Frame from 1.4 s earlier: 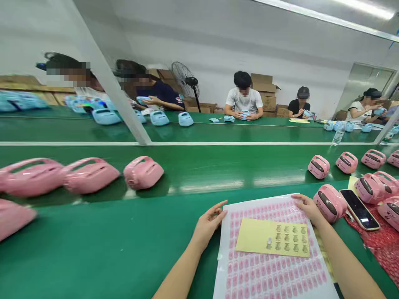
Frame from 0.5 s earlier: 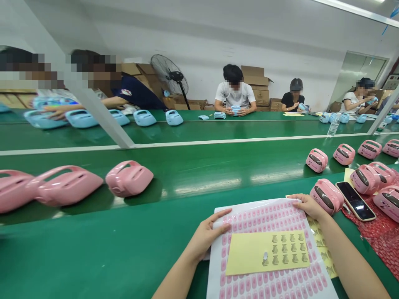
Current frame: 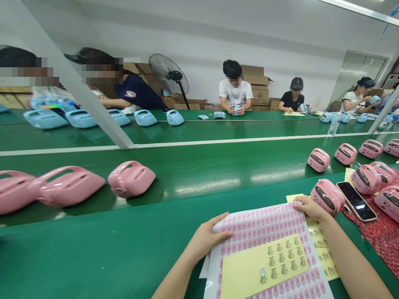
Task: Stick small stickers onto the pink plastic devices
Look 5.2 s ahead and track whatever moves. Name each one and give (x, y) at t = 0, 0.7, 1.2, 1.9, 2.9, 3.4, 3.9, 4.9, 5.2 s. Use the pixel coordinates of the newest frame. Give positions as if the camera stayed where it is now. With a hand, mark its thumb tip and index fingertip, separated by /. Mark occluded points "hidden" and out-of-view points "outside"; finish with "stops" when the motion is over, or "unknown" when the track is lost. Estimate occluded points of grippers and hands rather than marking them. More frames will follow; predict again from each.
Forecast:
white sheet of pink stickers: (265, 262) (259, 265) (262, 264) (253, 263) (249, 275) (253, 272) (253, 277) (240, 269) (235, 265)
yellow sticker strip: (264, 265) (260, 269) (260, 266) (252, 262) (251, 274) (254, 273) (253, 278) (241, 267) (237, 261)
left hand: (232, 231)/(229, 214) (230, 229)/(218, 234) (240, 232)/(243, 216) (235, 220)/(231, 203) (224, 229)/(223, 226) (225, 231)/(221, 227) (217, 229)/(218, 225) (246, 239)/(244, 217) (244, 234)/(243, 214)
right hand: (292, 205)/(294, 210) (288, 205)/(290, 209) (284, 203)/(285, 206) (281, 203)/(284, 207) (259, 214)/(262, 213) (235, 222)/(239, 220) (228, 225)/(231, 223) (261, 218)/(259, 208) (298, 195)/(295, 184)

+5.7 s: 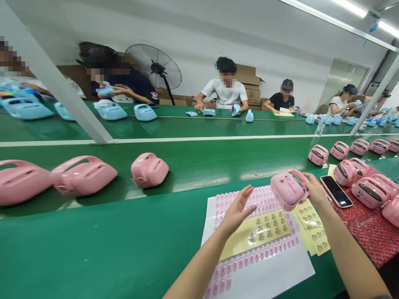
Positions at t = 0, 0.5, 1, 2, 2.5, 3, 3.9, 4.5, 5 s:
pink plastic device with handle: (289, 189) (217, 219) (214, 223) (212, 224) (210, 227) (201, 226) (216, 236) (206, 243) (202, 246)
left hand: (257, 203)/(252, 184) (188, 221)/(217, 202) (188, 227)/(217, 209) (195, 227)/(219, 208) (199, 228)/(215, 213) (193, 226)/(213, 207) (227, 259)/(217, 217) (227, 260)/(216, 219) (225, 264)/(214, 219)
right hand: (301, 182)/(298, 175) (280, 185)/(275, 177) (260, 195)/(261, 188) (227, 220)/(235, 210) (226, 223)/(228, 210) (272, 187)/(267, 177) (236, 215)/(232, 201) (230, 231)/(214, 218) (221, 232)/(215, 207)

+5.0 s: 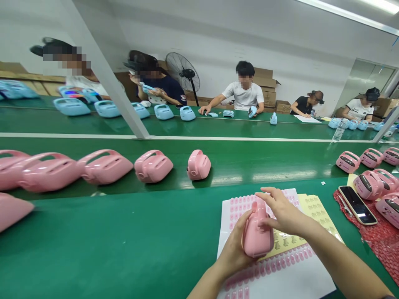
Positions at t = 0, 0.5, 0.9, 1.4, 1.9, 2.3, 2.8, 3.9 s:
yellow sticker strip: (269, 240) (269, 240) (269, 240) (269, 240) (269, 240) (259, 247) (265, 234) (262, 245)
pink plastic device with handle: (258, 230) (258, 200) (292, 162) stops
pink plastic device with handle: (199, 165) (199, 165) (199, 165) (215, 171) (254, 203) (226, 220) (219, 216) (228, 220)
left hand: (261, 251)/(251, 211) (250, 233)/(241, 208) (227, 198)/(220, 189) (226, 171)/(228, 170) (222, 211)/(230, 209) (206, 214)/(221, 203) (199, 211)/(212, 198) (221, 218)/(220, 205)
right hand: (259, 223)/(252, 200) (270, 187)/(273, 193) (296, 164)/(296, 163) (269, 181)/(270, 176) (265, 196)/(259, 192) (267, 229)/(264, 225) (263, 236)/(260, 239) (256, 236)/(258, 235)

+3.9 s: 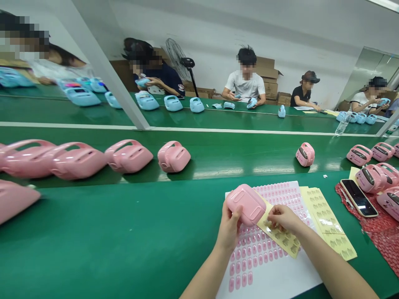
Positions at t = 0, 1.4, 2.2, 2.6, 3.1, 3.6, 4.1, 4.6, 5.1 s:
yellow sticker strip: (276, 227) (267, 232) stops
pink plastic device with handle: (246, 204) (232, 207) (228, 205) (226, 207) (226, 209) (226, 208) (223, 207) (236, 206) (253, 216)
left hand: (240, 203)/(236, 192) (228, 204)/(230, 197) (219, 203)/(225, 194) (213, 209)/(227, 193) (215, 210)/(230, 194) (215, 211)/(228, 195) (208, 208)/(220, 192) (236, 210)/(224, 189) (248, 235)/(246, 200)
right hand: (269, 220)/(271, 219) (271, 205)/(273, 207) (287, 188)/(280, 186) (242, 200)/(249, 194) (242, 203)/(244, 203) (246, 211)/(239, 195) (270, 194)/(264, 182) (282, 189)/(278, 184) (257, 205)/(256, 192)

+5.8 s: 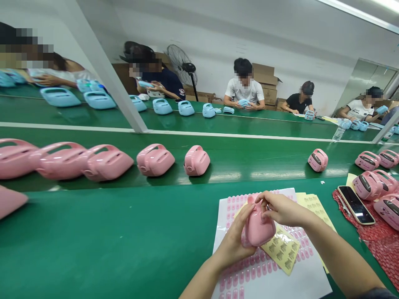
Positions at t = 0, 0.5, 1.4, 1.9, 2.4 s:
left hand: (253, 242)/(255, 206) (249, 242)/(253, 205) (254, 246)/(257, 207) (252, 242)/(256, 208) (259, 238)/(266, 209)
right hand: (265, 217)/(254, 207) (266, 215)/(255, 208) (257, 222)/(259, 192) (265, 214)/(259, 200) (272, 218)/(266, 200)

